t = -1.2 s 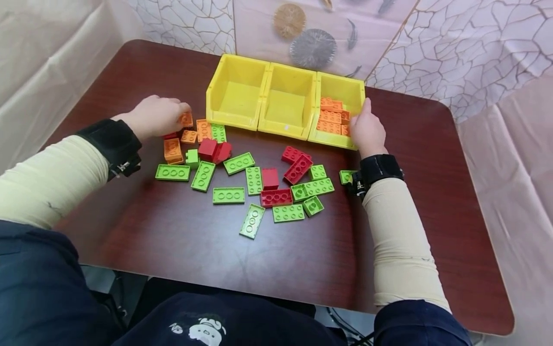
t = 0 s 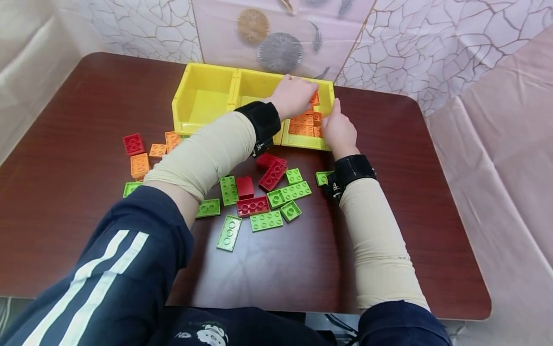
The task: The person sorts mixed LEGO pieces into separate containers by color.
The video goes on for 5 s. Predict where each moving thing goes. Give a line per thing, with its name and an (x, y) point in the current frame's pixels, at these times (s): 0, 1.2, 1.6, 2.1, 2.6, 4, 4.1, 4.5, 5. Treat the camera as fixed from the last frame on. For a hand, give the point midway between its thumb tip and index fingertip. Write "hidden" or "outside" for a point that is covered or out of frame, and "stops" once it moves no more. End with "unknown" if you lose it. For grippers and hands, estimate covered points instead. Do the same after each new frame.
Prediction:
small orange brick: (314, 99) (295, 107) stops
small orange brick: (158, 150) (158, 150) (158, 150) (158, 150) (158, 150) (255, 121) (274, 121) (302, 115) (305, 119)
left hand: (315, 102) (307, 108) (285, 116) (218, 119) (174, 136) (258, 125) (276, 123) (305, 115) (302, 113)

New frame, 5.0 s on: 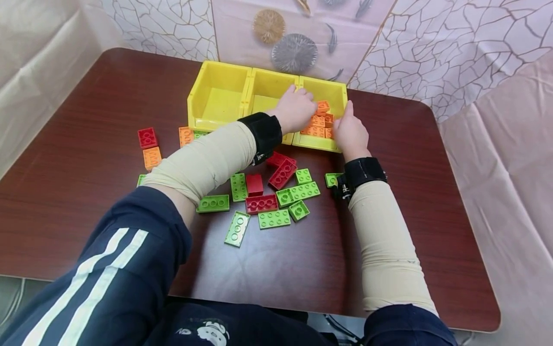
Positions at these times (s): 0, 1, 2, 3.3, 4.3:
small orange brick: (317, 120) (308, 114) stops
long orange brick: (186, 136) hidden (184, 140) (177, 118) (322, 127)
left hand: (315, 114) (282, 118) (188, 139) (181, 125) (317, 128)

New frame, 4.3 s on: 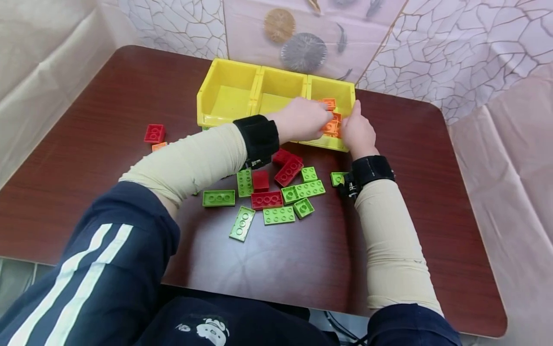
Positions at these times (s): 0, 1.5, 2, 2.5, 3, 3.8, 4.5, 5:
long orange brick: (159, 146) (159, 146) (159, 146) (157, 155) (159, 151) (245, 126) (329, 124) (330, 123)
left hand: (325, 126) (248, 125) (177, 144) (167, 156) (165, 152) (246, 130) (328, 124) (329, 121)

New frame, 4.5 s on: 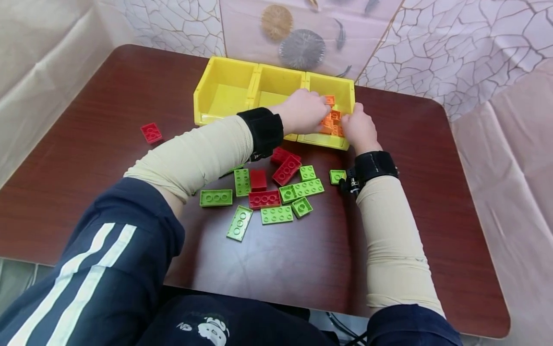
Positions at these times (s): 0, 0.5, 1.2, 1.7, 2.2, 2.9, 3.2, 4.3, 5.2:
small orange brick: (160, 162) (160, 162) (160, 162) (160, 162) (161, 156) (161, 149) (181, 133) (331, 106) (330, 106)
left hand: (327, 122) (328, 119) (280, 117) (200, 124) (173, 160) (172, 155) (191, 139) (335, 106) (333, 107)

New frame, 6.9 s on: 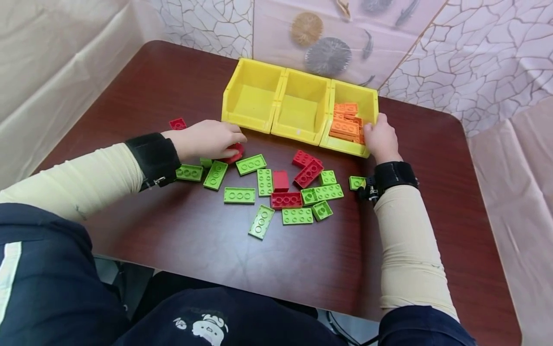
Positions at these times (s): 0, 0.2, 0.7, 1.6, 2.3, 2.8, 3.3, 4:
small red brick: (236, 153) (235, 153) (246, 147) (294, 117) hidden hidden (287, 118) (287, 118)
left hand: (247, 151) (245, 158) (256, 151) (299, 121) (301, 129) (300, 130) (311, 156) (321, 173)

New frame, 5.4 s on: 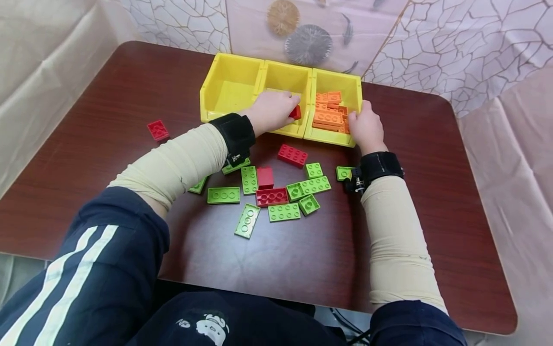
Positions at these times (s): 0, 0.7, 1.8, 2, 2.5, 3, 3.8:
long red brick: (293, 156) (293, 156) (297, 159) (299, 159) (294, 150) (291, 128) (294, 114)
left hand: (300, 113) (299, 122) (302, 160) (303, 159) (301, 148) (298, 127) (299, 115)

